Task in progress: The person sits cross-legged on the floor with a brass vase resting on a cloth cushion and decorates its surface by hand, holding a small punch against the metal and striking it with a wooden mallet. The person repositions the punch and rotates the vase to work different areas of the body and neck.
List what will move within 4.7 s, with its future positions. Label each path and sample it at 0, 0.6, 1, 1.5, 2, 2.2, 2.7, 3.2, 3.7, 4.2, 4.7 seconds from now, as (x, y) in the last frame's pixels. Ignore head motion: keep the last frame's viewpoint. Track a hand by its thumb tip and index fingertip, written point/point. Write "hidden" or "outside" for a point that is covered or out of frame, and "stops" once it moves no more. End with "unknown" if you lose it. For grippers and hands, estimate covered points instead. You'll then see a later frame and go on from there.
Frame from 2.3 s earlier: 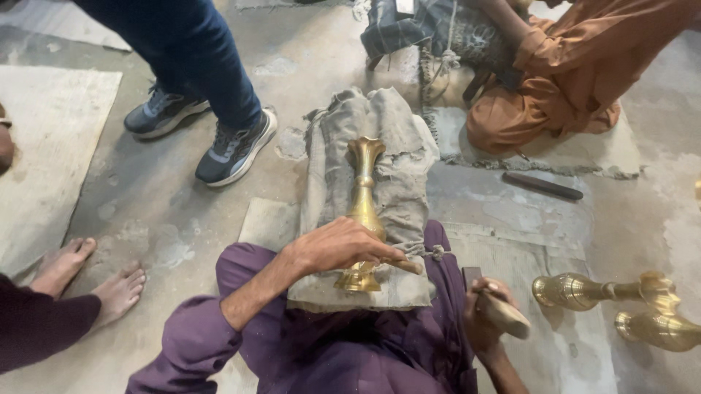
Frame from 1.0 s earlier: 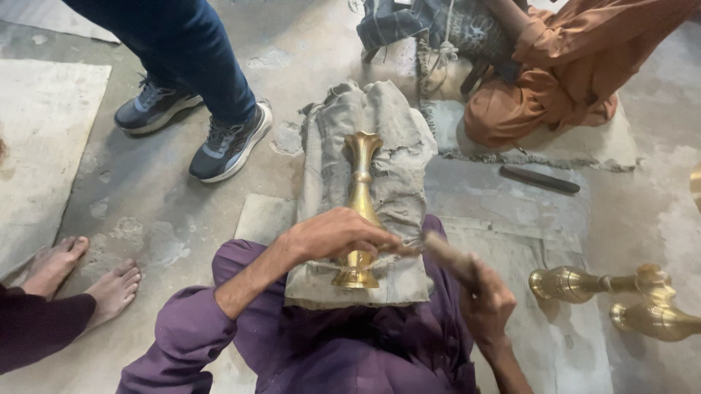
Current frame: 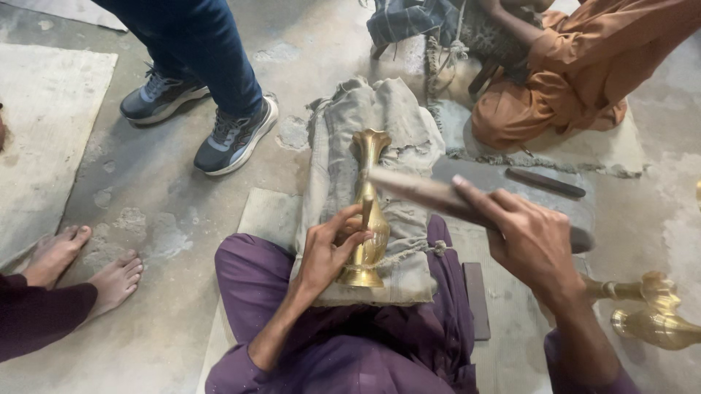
small metal punch: (366, 216) (372, 203) (370, 204) (377, 205) (378, 208) (379, 208) (379, 212) (367, 199) (369, 202) stops
wooden bat-shaped mallet: (478, 208) (466, 231) (474, 202) (468, 205) (467, 210) (466, 211) (475, 223) (455, 237) (471, 184) (475, 200) (473, 204)
left hand: (370, 236)/(366, 205) (373, 227)/(369, 194) (371, 228)/(368, 196) (372, 227)/(373, 197) (374, 230)/(377, 199) (373, 230)/(377, 200) (372, 234)/(379, 203) (370, 222)/(366, 190) (371, 225)/(367, 192) stops
right hand: (491, 219)/(462, 184) (474, 243)/(444, 208) (483, 226)/(465, 183) (480, 219)/(454, 183) (478, 222)/(457, 185) (478, 227)/(454, 187) (481, 239)/(464, 198) (462, 252)/(440, 215) (485, 219)/(476, 168) (479, 210)/(451, 177) (479, 218)/(454, 183)

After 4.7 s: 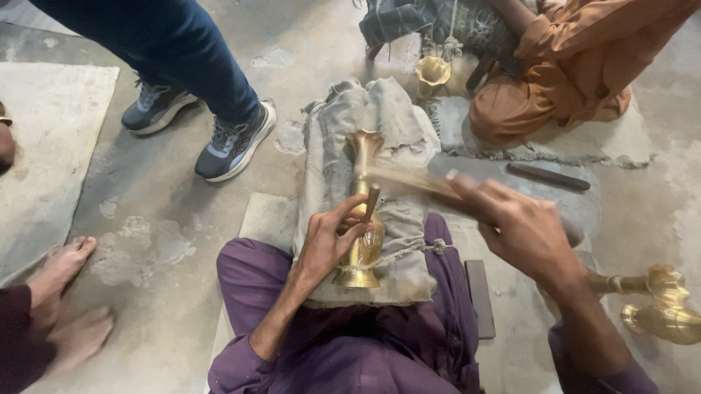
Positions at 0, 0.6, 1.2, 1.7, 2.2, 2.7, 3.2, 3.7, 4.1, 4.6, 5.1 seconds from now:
small metal punch: (371, 205) (370, 204) (371, 207) (369, 211) (358, 216) (367, 216) (376, 215) (397, 226) (404, 245) (405, 235) (404, 232)
wooden bat-shaped mallet: (473, 201) (469, 193) (471, 195) (473, 200) (472, 207) (475, 209) (470, 201) (488, 250) (494, 290) (444, 283) (478, 266)
left hand: (372, 226)/(368, 195) (371, 227)/(367, 197) (371, 230)/(368, 200) (371, 232)/(364, 204) (368, 234)/(359, 207) (372, 234)/(363, 208) (374, 235)/(376, 205) (380, 244)/(399, 215) (379, 247)/(407, 234) (383, 244)/(408, 226) (384, 246)/(406, 223)
right hand: (479, 215)/(453, 180) (477, 210)/(462, 171) (476, 214)/(460, 179) (476, 217)/(456, 179) (473, 212)/(448, 185) (488, 216)/(456, 180) (481, 229)/(479, 182) (475, 263)/(493, 230) (468, 288)/(485, 278) (448, 300)/(442, 259) (466, 280)/(487, 250)

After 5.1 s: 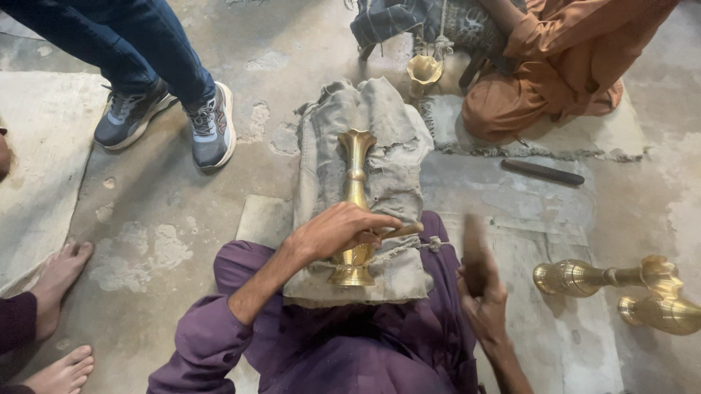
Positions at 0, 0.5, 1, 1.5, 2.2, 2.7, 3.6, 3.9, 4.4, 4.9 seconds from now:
small metal punch: (400, 231) (371, 200) (369, 203) (367, 199) (366, 201) (366, 204) (348, 211) (357, 216) (362, 219) (351, 220)
wooden bat-shaped mallet: (475, 263) (459, 227) (471, 190) (451, 173) (454, 180) (454, 180) (491, 213) (460, 229) (460, 195) (452, 196)
left hand: (380, 245)/(402, 221) (369, 224)/(369, 194) (366, 224)/(366, 194) (367, 224)/(365, 192) (367, 226)/(362, 196) (369, 227)/(364, 198) (357, 232)/(346, 204) (362, 236)/(357, 205) (364, 236)/(361, 205) (362, 234)/(352, 209)
right hand: (464, 277)/(484, 246) (465, 256)/(469, 214) (475, 224)/(481, 178) (468, 206)/(463, 153) (468, 205)/(457, 157) (473, 206)/(460, 156) (444, 250)/(457, 229) (412, 263)/(418, 250) (475, 222)/(462, 178) (455, 201)/(424, 176)

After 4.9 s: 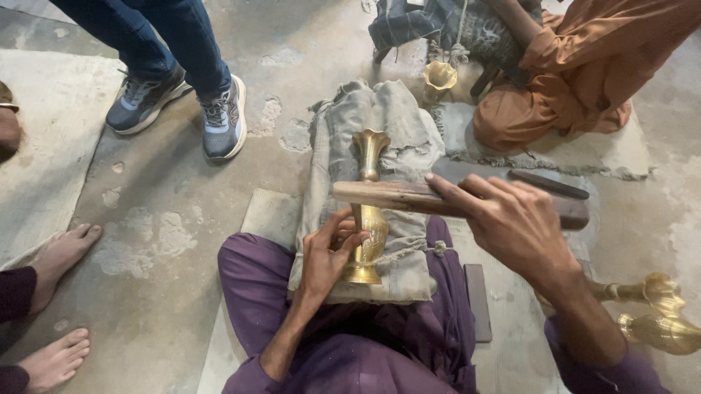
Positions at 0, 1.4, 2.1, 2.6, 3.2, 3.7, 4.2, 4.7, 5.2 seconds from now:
small metal punch: (357, 220) (356, 230) (377, 221) (385, 223) (398, 236) (389, 234) (381, 215) (268, 243) (314, 220)
wooden bat-shaped mallet: (460, 202) (465, 216) (457, 239) (466, 227) (463, 247) (470, 241) (475, 258) (404, 279) (373, 276)
left hand: (366, 235)/(358, 209) (364, 241)/(351, 219) (373, 240)/(375, 208) (372, 241)/(382, 210) (379, 251)/(399, 227) (377, 249)/(388, 222) (365, 238)/(375, 215) (286, 253)/(267, 237) (337, 228)/(319, 215)
right hand: (462, 207)/(434, 181) (465, 221)/(437, 196) (462, 246)/(442, 218) (473, 251)/(477, 206) (471, 261)/(477, 236) (482, 258)/(484, 229) (496, 276)/(490, 249) (405, 298)/(410, 280) (388, 296)/(392, 269)

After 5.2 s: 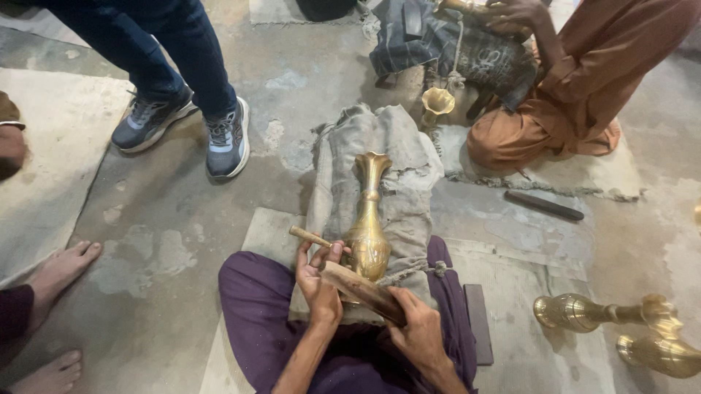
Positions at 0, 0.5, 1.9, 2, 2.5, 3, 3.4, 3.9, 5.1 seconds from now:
small metal punch: (314, 239) (310, 243) (315, 230) (327, 215) (406, 221) (408, 235) (410, 239) (416, 252) (418, 264)
wooden bat-shaped mallet: (372, 295) (366, 315) (393, 307) (438, 297) (482, 276) (462, 282) (463, 275) (468, 292) (484, 317)
left hand: (338, 247)/(319, 233) (333, 246)/(312, 236) (335, 238)/(316, 221) (344, 233)/(329, 212) (394, 244)/(407, 215) (389, 254)/(409, 230) (391, 254)/(412, 231) (391, 263)/(417, 247) (392, 271)/(422, 260)
right hand: (388, 316)/(391, 288) (389, 325)/(376, 297) (400, 321)/(403, 300) (412, 307)/(420, 297) (430, 299)/(445, 291) (432, 316)/(442, 313) (439, 307)/(448, 297) (443, 314)/(459, 296) (449, 327)/(462, 321)

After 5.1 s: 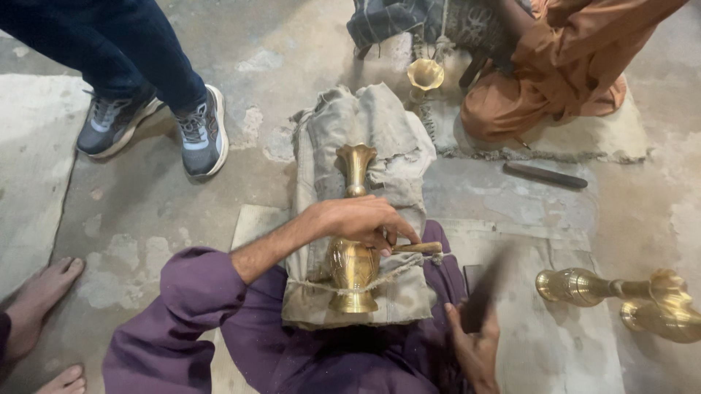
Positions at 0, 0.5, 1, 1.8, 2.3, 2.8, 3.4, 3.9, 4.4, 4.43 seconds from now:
small metal punch: (415, 248) (415, 256) (415, 254) (408, 269) (411, 233) (407, 231) (408, 238) (399, 214) (385, 197) (385, 197)
wooden bat-shaped mallet: (485, 293) (463, 291) (480, 295) (483, 315) (481, 292) (444, 296) (490, 271) (476, 226) (478, 187) (463, 190)
left hand: (389, 258)/(419, 244) (387, 260)/(420, 249) (387, 264)/(418, 248) (380, 269)/(412, 263) (389, 247)/(414, 230) (384, 250)/(411, 224) (382, 250)/(410, 228) (382, 235)/(399, 206) (376, 225)/(381, 193) (375, 225)/(380, 193)
right hand: (451, 306)/(464, 299) (454, 318)/(468, 300) (466, 316)/(483, 309) (476, 319)/(493, 310) (466, 311)/(485, 298) (456, 329)/(451, 280) (475, 294)/(486, 268) (476, 262)/(477, 214) (467, 211)/(452, 156) (469, 208)/(455, 158)

